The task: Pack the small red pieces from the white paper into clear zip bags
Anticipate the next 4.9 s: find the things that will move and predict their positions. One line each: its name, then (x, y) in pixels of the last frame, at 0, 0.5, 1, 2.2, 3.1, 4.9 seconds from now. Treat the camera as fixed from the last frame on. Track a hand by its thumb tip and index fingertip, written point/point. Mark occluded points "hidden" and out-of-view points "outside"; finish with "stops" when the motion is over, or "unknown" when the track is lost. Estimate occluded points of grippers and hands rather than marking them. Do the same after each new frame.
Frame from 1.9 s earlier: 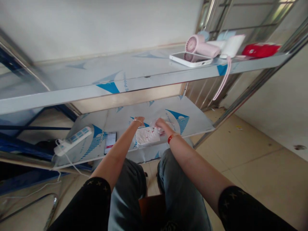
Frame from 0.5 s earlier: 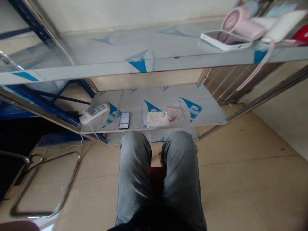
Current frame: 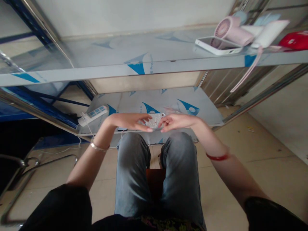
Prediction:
left hand: (141, 130)/(143, 123) (151, 117)/(152, 115) (150, 115)/(152, 116) (151, 113)/(152, 115) (152, 114)/(154, 115) (154, 116)/(154, 115)
right hand: (163, 133)/(160, 131) (152, 109)/(155, 110) (156, 114)/(155, 114) (156, 112)/(157, 112) (158, 114)/(157, 114) (154, 118)/(155, 118)

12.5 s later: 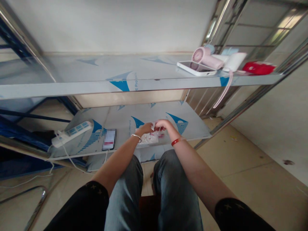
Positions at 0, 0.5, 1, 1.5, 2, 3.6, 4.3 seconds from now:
small clear zip bag: (154, 126) (146, 124) (145, 125) (143, 120) (142, 120) (147, 122) (145, 121)
left hand: (153, 132)/(153, 128) (145, 125)/(146, 124) (143, 125)/(144, 124) (138, 123)/(139, 124) (140, 119)/(139, 117) (146, 122)/(148, 122) (143, 121)/(147, 122)

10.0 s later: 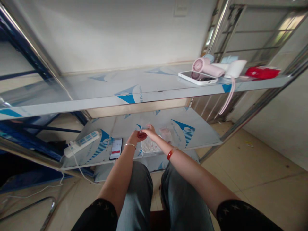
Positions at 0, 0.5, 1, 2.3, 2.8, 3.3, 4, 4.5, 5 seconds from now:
small clear zip bag: (144, 128) (150, 126) (155, 124) hidden (158, 128) (154, 130) (149, 133) (146, 132) (143, 131)

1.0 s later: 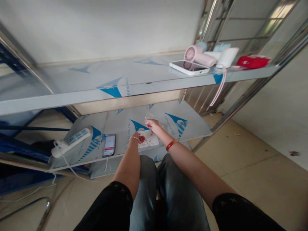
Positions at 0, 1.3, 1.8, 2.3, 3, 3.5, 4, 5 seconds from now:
small clear zip bag: (148, 119) hidden (151, 123) (147, 125) (142, 128) (139, 127) (136, 126) (145, 129)
left hand: (140, 131)/(142, 132) (139, 132)/(141, 135) (140, 131)/(141, 133) (142, 122)/(143, 126) (140, 125)/(141, 125) (136, 122)/(137, 123) (130, 121)/(130, 121) unknown

